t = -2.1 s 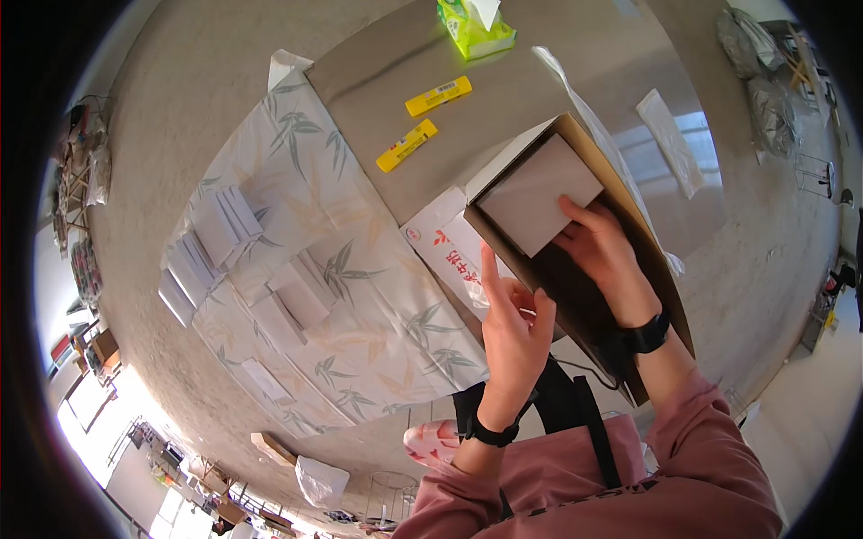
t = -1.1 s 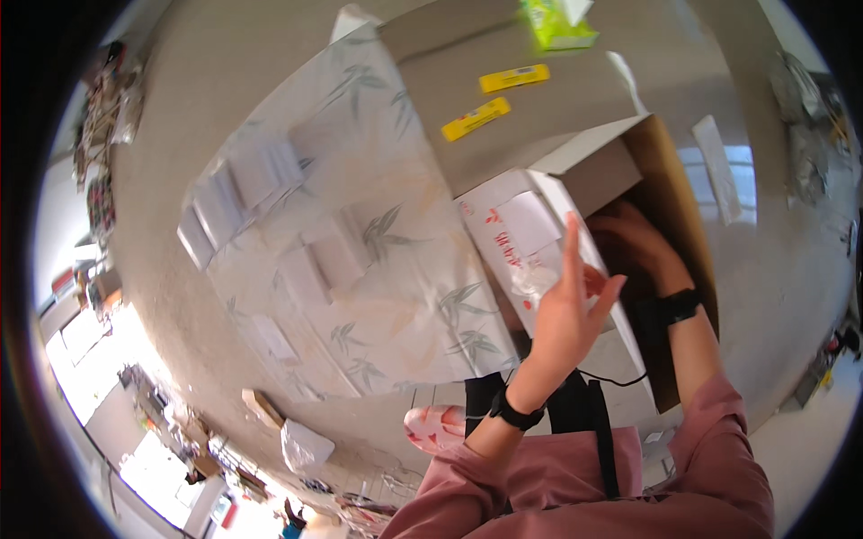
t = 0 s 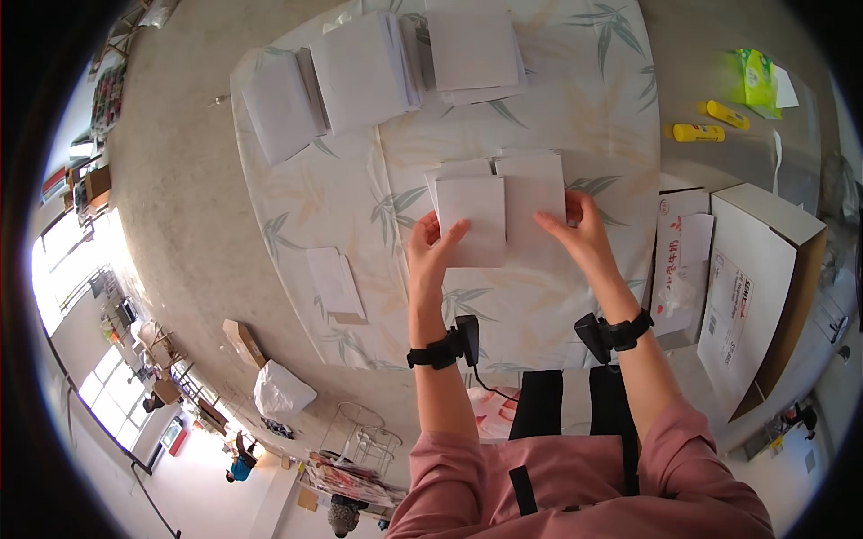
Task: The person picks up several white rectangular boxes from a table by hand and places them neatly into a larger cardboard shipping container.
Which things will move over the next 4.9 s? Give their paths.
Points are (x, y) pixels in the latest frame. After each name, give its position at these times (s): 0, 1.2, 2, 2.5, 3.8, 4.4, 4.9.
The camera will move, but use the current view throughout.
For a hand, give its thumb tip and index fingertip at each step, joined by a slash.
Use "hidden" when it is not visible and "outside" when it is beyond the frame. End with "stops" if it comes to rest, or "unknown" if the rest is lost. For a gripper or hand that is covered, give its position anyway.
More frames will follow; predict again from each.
stack of white boxes: (526, 202) (701, 355) (743, 375) (728, 374) (685, 408) (690, 411) (708, 408)
left hand: (460, 220)/(449, 212) (687, 360)/(698, 323) (735, 414)/(718, 349) (719, 397)/(690, 336) (671, 428)/(649, 378) (679, 430)/(655, 379) (703, 425)/(673, 375)
right hand: (542, 215)/(566, 193) (698, 365)/(675, 324) (732, 412)/(739, 360) (727, 414)/(727, 371) (684, 446)/(689, 406) (689, 446)/(693, 409) (702, 445)/(709, 407)

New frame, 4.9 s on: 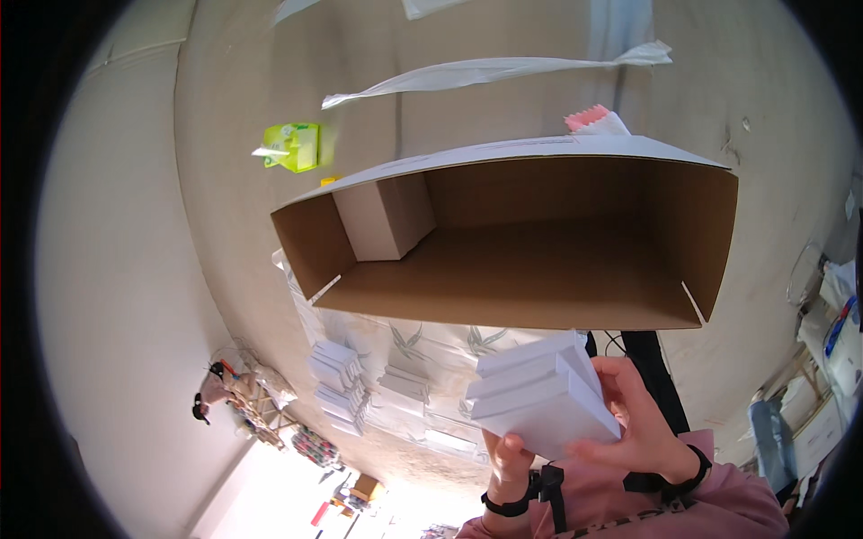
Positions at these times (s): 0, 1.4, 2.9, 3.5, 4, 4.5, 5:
stack of white boxes: (542, 396) (357, 231) (365, 212) (346, 226) (350, 224) (334, 233) (334, 235)
left hand: (508, 439)/(507, 384) (415, 313)/(382, 295) (421, 312)/(370, 288) (412, 310)/(372, 286) (405, 309)/(370, 289) (399, 308)/(359, 291) (421, 352)/(391, 339)
right hand: (567, 451)/(585, 370) (363, 236)/(384, 216) (381, 224)/(408, 192) (386, 244)/(341, 227) (386, 244)/(342, 226) (373, 251)/(332, 232) (546, 373)/(538, 386)

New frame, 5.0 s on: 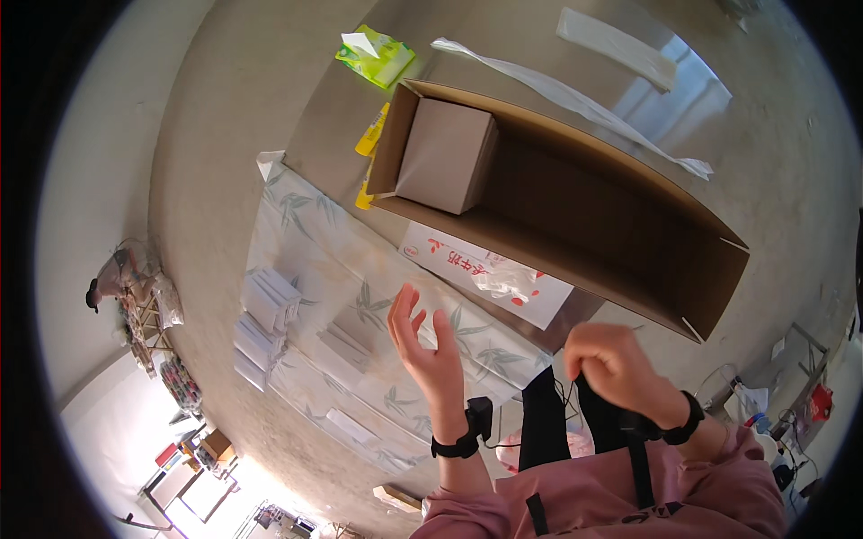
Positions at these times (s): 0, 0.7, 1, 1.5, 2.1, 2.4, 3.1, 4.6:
stack of white boxes: (343, 354) (343, 354) (343, 354) (348, 350) (353, 345) (350, 345) (371, 350) (383, 370)
left hand: (438, 312)/(412, 286) (343, 397)/(332, 394) (333, 376)/(334, 365) (345, 358)/(338, 347) (377, 366)/(381, 353) (370, 365)/(375, 351) (387, 366)/(393, 359) (396, 400)/(383, 385)
right hand: (582, 358)/(577, 367) (448, 396)/(440, 382) (360, 365)/(360, 343) (336, 343)/(330, 313) (331, 337)/(333, 325) (328, 337)/(331, 321) (356, 333)/(353, 316) (389, 353)/(420, 302)

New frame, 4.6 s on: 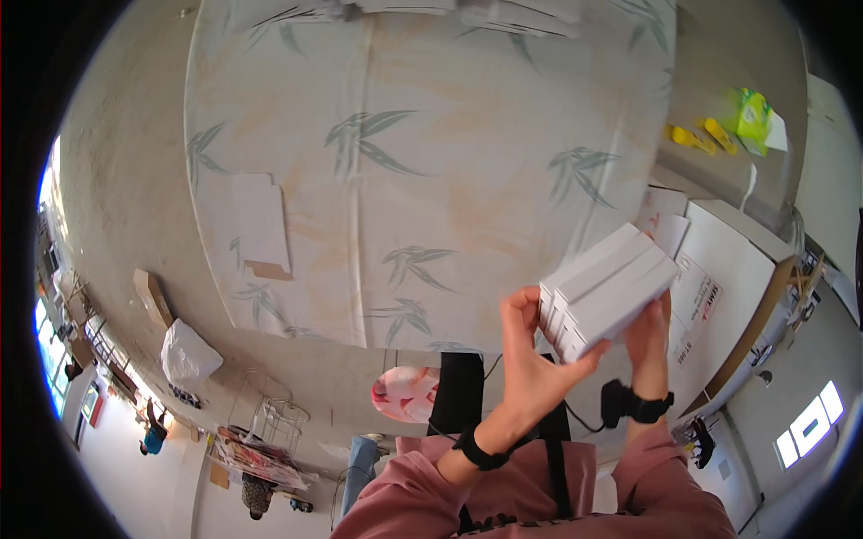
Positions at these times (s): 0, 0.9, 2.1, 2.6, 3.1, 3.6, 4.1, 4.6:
stack of white boxes: (607, 291) (741, 388) (695, 269) (701, 268) (700, 266) (735, 285) stops
left hand: (601, 345)/(542, 286) (701, 384)/(731, 360) (701, 353)/(716, 344) (704, 352)/(719, 343) (703, 352)/(718, 342) (705, 359)/(723, 344) (490, 131)/(458, 105) (470, 12)/(460, 18)
right hand: (660, 302)/(642, 254) (750, 393)/(739, 372) (707, 272)/(686, 255) (714, 268)/(693, 253) (706, 271)/(689, 257) (728, 323)/(725, 305) (750, 284)/(708, 223) outside

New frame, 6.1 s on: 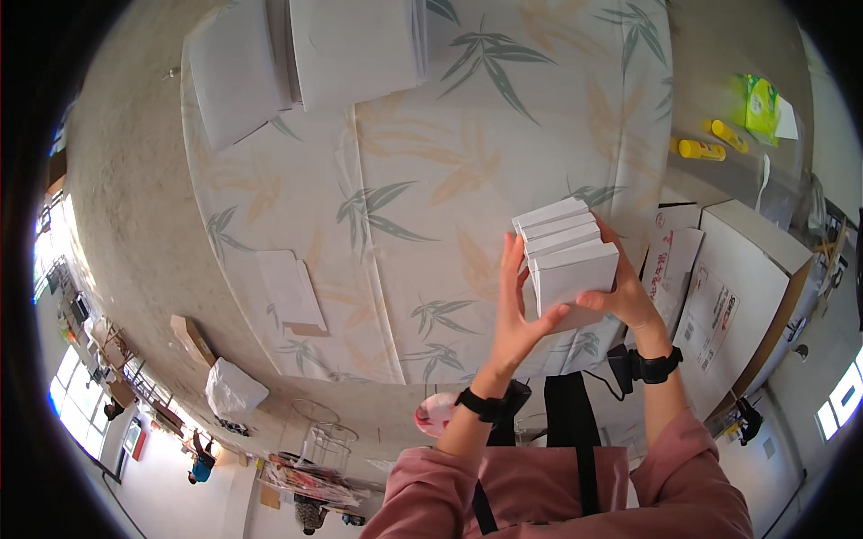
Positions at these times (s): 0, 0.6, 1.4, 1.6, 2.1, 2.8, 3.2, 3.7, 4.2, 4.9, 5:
stack of six white boxes: (566, 260) (565, 295) (564, 278) (619, 325) (759, 398) (762, 387) stops
left hand: (565, 306)/(513, 237) (531, 326)/(525, 254) (546, 313)/(530, 232) (609, 382)/(584, 271) (731, 472)/(762, 378) (757, 392)/(775, 359) (757, 398)/(774, 367) (755, 406)/(771, 365) (757, 410)/(770, 362) (758, 420)/(770, 355) (756, 424)/(770, 355)
right hand: (580, 298)/(591, 213) (575, 329)/(608, 242) (563, 319)/(609, 233) (616, 384)/(632, 289) (770, 405)/(755, 375) (751, 397)/(745, 376) (745, 401)/(737, 380) (745, 405)/(738, 383) (748, 404)/(742, 383) (754, 404)/(748, 380) (757, 404)/(745, 380)

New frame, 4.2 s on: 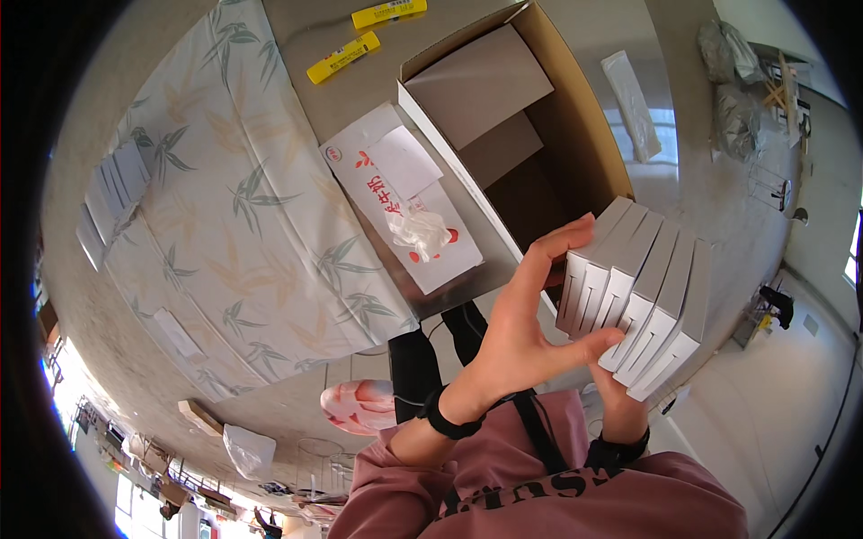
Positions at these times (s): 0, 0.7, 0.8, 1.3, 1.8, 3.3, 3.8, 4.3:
stack of six white boxes: (635, 294) (630, 289) (630, 291) (634, 331) (565, 411) (585, 293) (565, 243) (566, 244)
left hand: (611, 338)/(587, 234) (625, 358)/(574, 222) (624, 366)/(573, 221) (601, 396)/(598, 279) (494, 220)/(513, 208) (489, 253)/(431, 195) (493, 266)/(458, 218) (496, 269)/(462, 224)
right hand: (657, 318)/(637, 286) (660, 317)/(640, 279) (672, 315)/(638, 280) (631, 321)/(584, 291) (605, 432)/(562, 368) (649, 313)/(601, 279) (626, 257)/(583, 229) (630, 263)/(584, 233)

